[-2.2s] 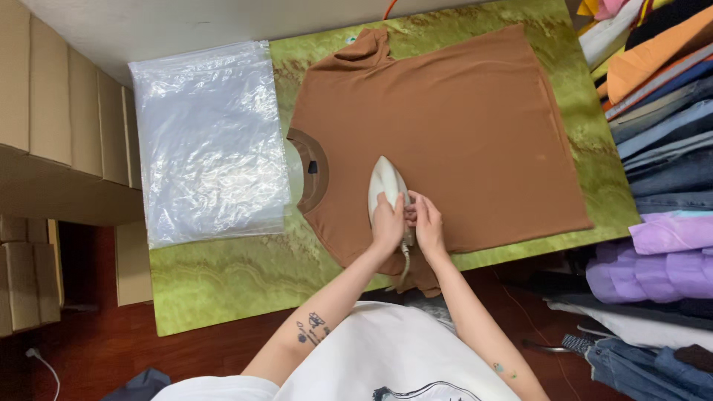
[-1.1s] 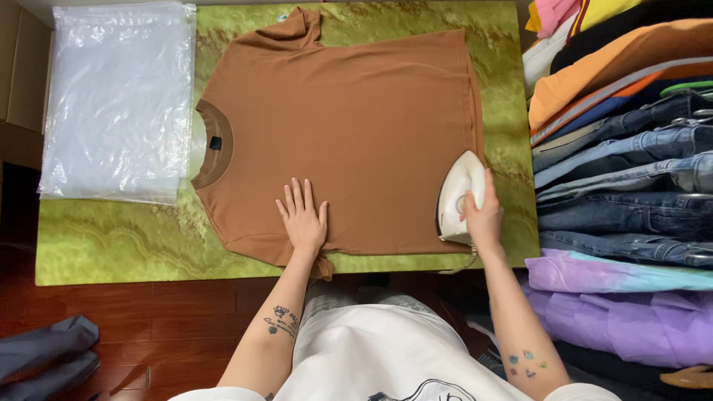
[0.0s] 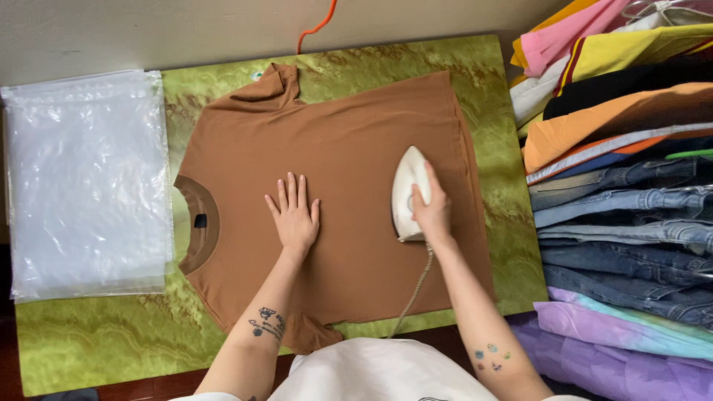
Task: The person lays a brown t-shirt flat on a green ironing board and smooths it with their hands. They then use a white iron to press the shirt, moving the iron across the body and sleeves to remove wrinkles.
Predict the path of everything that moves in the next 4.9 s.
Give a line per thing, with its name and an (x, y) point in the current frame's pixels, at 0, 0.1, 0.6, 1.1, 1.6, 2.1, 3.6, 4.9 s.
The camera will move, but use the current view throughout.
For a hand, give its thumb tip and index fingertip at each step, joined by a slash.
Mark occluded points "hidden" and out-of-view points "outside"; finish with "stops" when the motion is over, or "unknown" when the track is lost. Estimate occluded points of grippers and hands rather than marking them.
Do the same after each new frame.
white clothes iron: (411, 195) (443, 194) (431, 195) (344, 161) (468, 152) (337, 166) (393, 234) (475, 275)
left hand: (318, 202)/(303, 178) (318, 201)/(303, 178) (321, 202)/(306, 177) (301, 167)/(284, 146) (304, 168)/(286, 146) (305, 172)/(298, 148) (329, 262)/(315, 238) (342, 281)/(319, 260)
right hand: (417, 188)/(426, 163) (450, 184)/(461, 160) (434, 184)/(446, 159) (341, 152)/(343, 127) (482, 133)/(494, 113) (337, 152)/(341, 126) (395, 225)/(402, 199) (483, 263)/(494, 238)

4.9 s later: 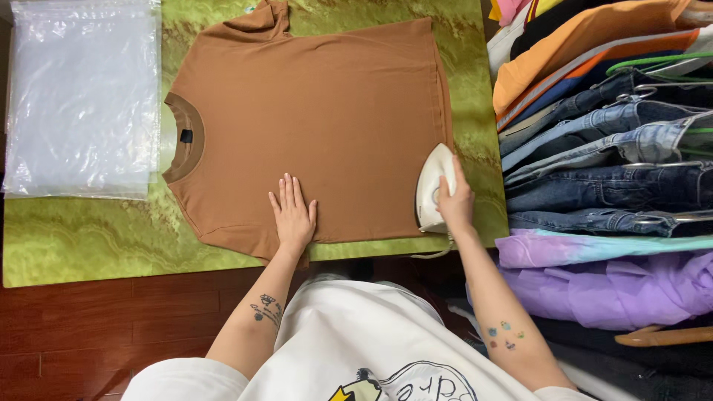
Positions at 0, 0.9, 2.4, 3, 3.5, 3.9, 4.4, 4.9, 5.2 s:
white clothes iron: (436, 190) (277, 200) (469, 183) (383, 198) (463, 190) (399, 200) (439, 192) (404, 190) (367, 204)
left hand: (316, 202)/(296, 179) (266, 198)/(252, 180) (326, 203)/(307, 178) (319, 200)/(302, 178) (322, 199)/(309, 175) (321, 200)/(310, 176) unknown
right hand: (443, 178)/(455, 156) (272, 193)/(281, 165) (456, 171)/(478, 148) (384, 190)/(393, 165) (470, 176)/(489, 156) (400, 191)/(412, 165) (444, 182)/(454, 157) (404, 178)/(413, 153) (365, 196)/(370, 170)

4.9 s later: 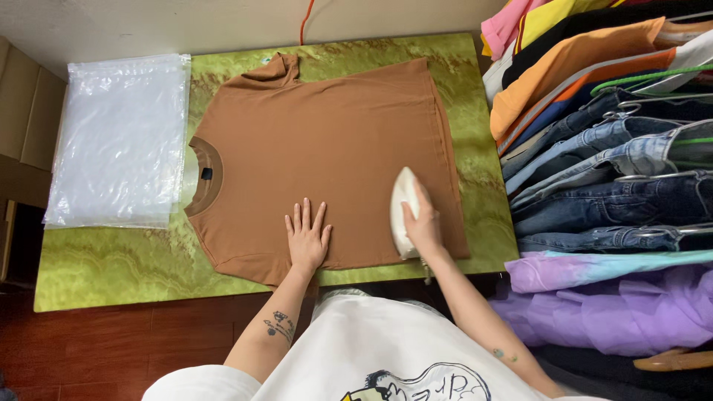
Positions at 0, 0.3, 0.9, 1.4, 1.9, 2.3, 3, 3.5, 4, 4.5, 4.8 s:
white clothes iron: (408, 213) (373, 227) (476, 221) (319, 221) (274, 202) (256, 215) (187, 219) (233, 219) (229, 229) (196, 229) (248, 224)
left hand: (330, 227)/(324, 205) (331, 226)/(325, 205) (331, 226)/(318, 203) (295, 221)/(290, 226) (282, 200)/(278, 196) (265, 213)/(268, 223) (190, 214)/(193, 229) (239, 213)/(241, 226) (234, 219)/(236, 234) (209, 220)/(212, 233) (254, 215)/(257, 232)
right hand: (407, 200)/(415, 177) (371, 218)/(374, 195) (475, 206)/(495, 185) (318, 209)/(342, 189) (310, 191)/(307, 183) (311, 212)/(320, 192) (312, 213)/(321, 193) (311, 227)/(321, 205) (316, 237)/(327, 212) stops

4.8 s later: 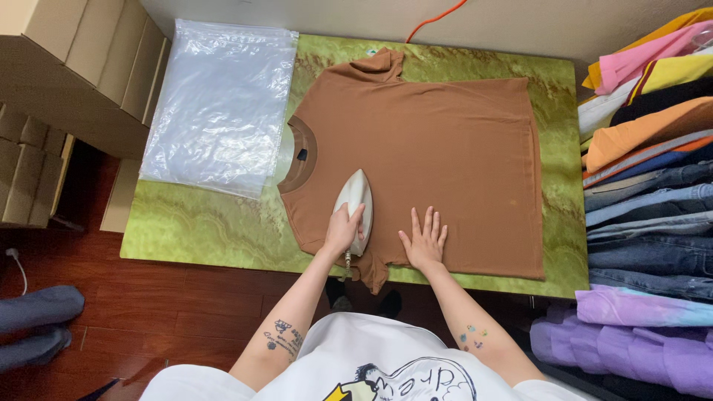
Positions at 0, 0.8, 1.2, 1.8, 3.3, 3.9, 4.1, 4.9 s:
white clothes iron: (354, 212) (301, 211) (309, 205) (275, 196) (329, 197) (321, 129) (312, 119) (327, 187)
left hand: (363, 204)/(359, 220) (310, 199)/(308, 212) (316, 199)/(314, 213) (287, 186)/(287, 200) (339, 193)/(335, 205) (329, 113)/(327, 129) (320, 100)/(317, 115) (332, 180)/(329, 193)
right hand: (401, 233)/(414, 210) (389, 219)/(401, 198) (358, 226)/(375, 203) (359, 225)/(375, 202) (361, 205)/(370, 185) (361, 204)/(370, 185) (362, 204)/(371, 185) (405, 224)/(420, 207)

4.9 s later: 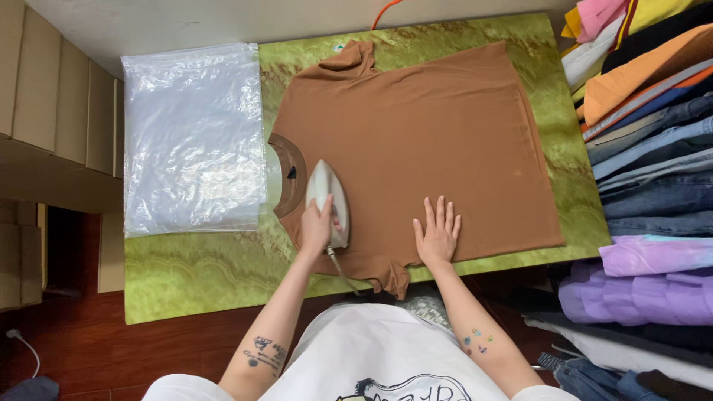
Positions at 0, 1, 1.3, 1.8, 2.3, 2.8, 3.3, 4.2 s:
white clothes iron: (328, 204) (457, 196) (464, 199) (561, 199) (442, 175) (470, 109) (547, 90) (529, 73)
left hand: (332, 195)/(330, 210) (457, 190)/(452, 183) (424, 231)/(408, 207) (423, 232)/(407, 205) (400, 195)/(391, 181) (393, 130)/(384, 109) (401, 112)/(391, 91) (390, 95)/(381, 75)
right hand: (415, 221)/(427, 200) (460, 197)/(469, 177) (466, 202)/(472, 168) (557, 198)/(585, 166) (441, 165)/(445, 141) (473, 99)/(479, 78) (529, 83)/(549, 62) (536, 60)/(547, 38)

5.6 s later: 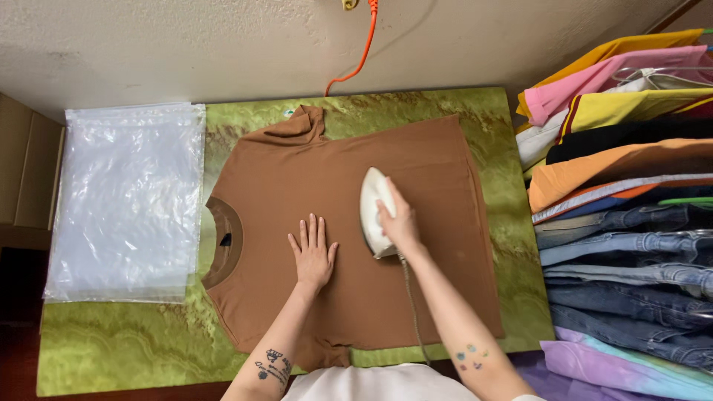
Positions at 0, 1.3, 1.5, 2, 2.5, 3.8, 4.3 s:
white clothes iron: (379, 213) (374, 284) (423, 277) (511, 295) (410, 339) (386, 368) (391, 363)
left hand: (337, 244)/(322, 220) (339, 282)/(326, 257) (343, 292)/(326, 268) (346, 307)/(323, 283) (348, 315)/(326, 291) (295, 360)/(298, 352) (295, 312)/(287, 306)
right hand: (379, 202)/(386, 177) (372, 276)/(377, 250) (425, 268)/(433, 244) (504, 275)/(523, 254) (408, 332)/(412, 301) (396, 362)/(417, 340) (398, 358)/(421, 337)

